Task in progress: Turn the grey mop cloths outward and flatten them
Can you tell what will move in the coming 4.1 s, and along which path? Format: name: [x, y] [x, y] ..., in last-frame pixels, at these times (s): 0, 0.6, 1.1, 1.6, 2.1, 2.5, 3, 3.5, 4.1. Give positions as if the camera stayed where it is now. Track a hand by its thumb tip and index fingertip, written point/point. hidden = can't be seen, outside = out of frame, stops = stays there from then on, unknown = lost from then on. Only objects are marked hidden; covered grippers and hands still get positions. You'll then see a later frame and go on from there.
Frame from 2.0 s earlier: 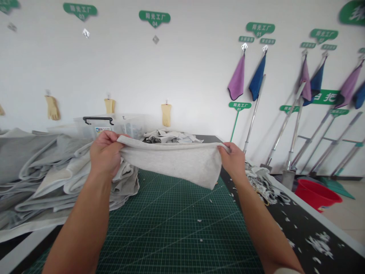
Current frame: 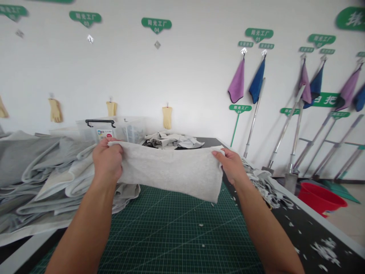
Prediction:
grey mop cloth: [173, 170] [176, 184] [176, 171] [177, 170] [181, 182] [184, 188] [180, 186] [177, 180] [175, 183]
right hand: [213, 152]/[214, 155] [215, 150]/[218, 152] [214, 151]/[218, 148] [223, 151]/[224, 149] [218, 157]/[215, 155] [221, 157]/[219, 157] [216, 154]/[216, 152] [221, 158]/[214, 155] [204, 172]/[203, 174]

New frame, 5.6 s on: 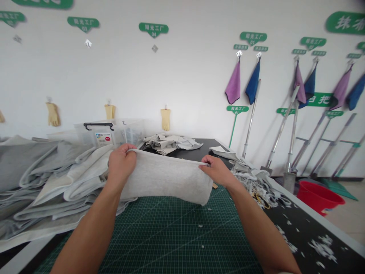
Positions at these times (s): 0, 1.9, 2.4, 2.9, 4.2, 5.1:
grey mop cloth: [168, 177] hidden [175, 170] [178, 175] [180, 198] [177, 209]

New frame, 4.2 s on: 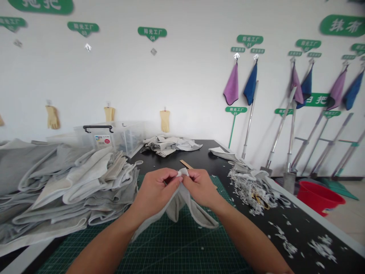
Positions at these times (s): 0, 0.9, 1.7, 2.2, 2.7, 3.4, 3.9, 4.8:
grey mop cloth: [178, 199] [175, 210] [199, 219] [198, 206] [186, 198] [183, 190] [185, 195] [179, 203]
left hand: [180, 178]/[179, 186] [176, 187]/[185, 185] [181, 207]/[184, 211] [175, 201]/[175, 203] [165, 178]/[164, 185] [158, 163]/[156, 169] [164, 169]/[161, 170] [159, 169]/[160, 162]
right hand: [182, 177]/[187, 187] [188, 180]/[184, 186] [196, 176]/[195, 184] [204, 173]/[201, 176] [207, 166]/[205, 169] [207, 158]/[205, 156] [203, 163]/[202, 163] [198, 170]/[196, 171]

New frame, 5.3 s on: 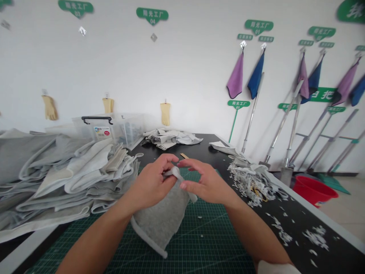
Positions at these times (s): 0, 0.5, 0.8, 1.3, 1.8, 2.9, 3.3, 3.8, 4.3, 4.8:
grey mop cloth: [164, 212] [174, 221] [191, 193] [193, 177] [184, 172] [176, 198] [176, 212] [179, 212] [183, 210] [182, 210]
left hand: [175, 177]/[179, 163] [184, 184]/[188, 175] [173, 176]/[174, 178] [153, 161]/[153, 159] [146, 147]/[143, 148] [158, 178]/[160, 177] [151, 194]/[155, 193] [160, 196]/[152, 179] [158, 201]/[162, 187] [156, 200]/[160, 198]
right hand: [182, 182]/[180, 163] [192, 176]/[195, 177] [219, 152]/[221, 156] [235, 141]/[239, 145] [223, 145]/[226, 144] [197, 178]/[196, 179] [203, 197]/[198, 195] [200, 186]/[198, 185] [204, 179]/[203, 178] [202, 180]/[202, 182]

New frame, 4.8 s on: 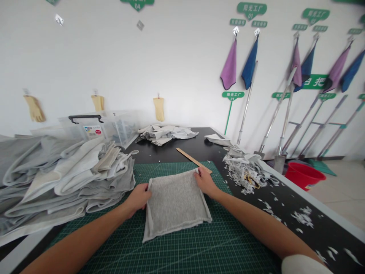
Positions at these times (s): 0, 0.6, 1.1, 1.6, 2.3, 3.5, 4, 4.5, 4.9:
grey mop cloth: [176, 202] [176, 202] [176, 201] [176, 200] [173, 199] [171, 201] [167, 212] [167, 214] [173, 213]
left hand: [150, 195]/[155, 193] [152, 193]/[154, 192] [152, 192]/[151, 193] [152, 190]/[152, 190] [153, 183]/[153, 189] [147, 190]/[147, 189] [137, 209]/[142, 212] [154, 201]/[160, 194] [172, 220]/[178, 201]
right hand: [196, 173]/[196, 174] [197, 176]/[193, 176] [198, 177]/[194, 177] [195, 174]/[193, 176] [194, 178]/[191, 178] [196, 183]/[192, 184] [200, 221]/[196, 216] [185, 208]/[179, 198] [184, 213]/[178, 199]

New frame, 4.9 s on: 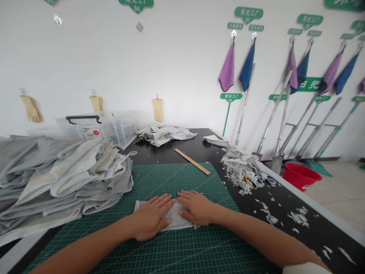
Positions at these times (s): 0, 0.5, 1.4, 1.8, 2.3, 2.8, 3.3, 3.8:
grey mop cloth: [170, 214] [167, 210] [162, 213] [148, 202] [140, 189] [137, 189] [134, 189] [134, 189]
left hand: [169, 221]/[176, 202] [161, 212]/[163, 196] [169, 225]/[177, 208] [157, 202]/[158, 197] [148, 187]/[144, 190] unknown
right hand: [182, 214]/[176, 199] [179, 223]/[175, 208] [180, 212]/[176, 200] [179, 216]/[176, 200] [182, 212]/[176, 200] [182, 211]/[177, 201] [182, 210]/[177, 201] [185, 196]/[181, 190]

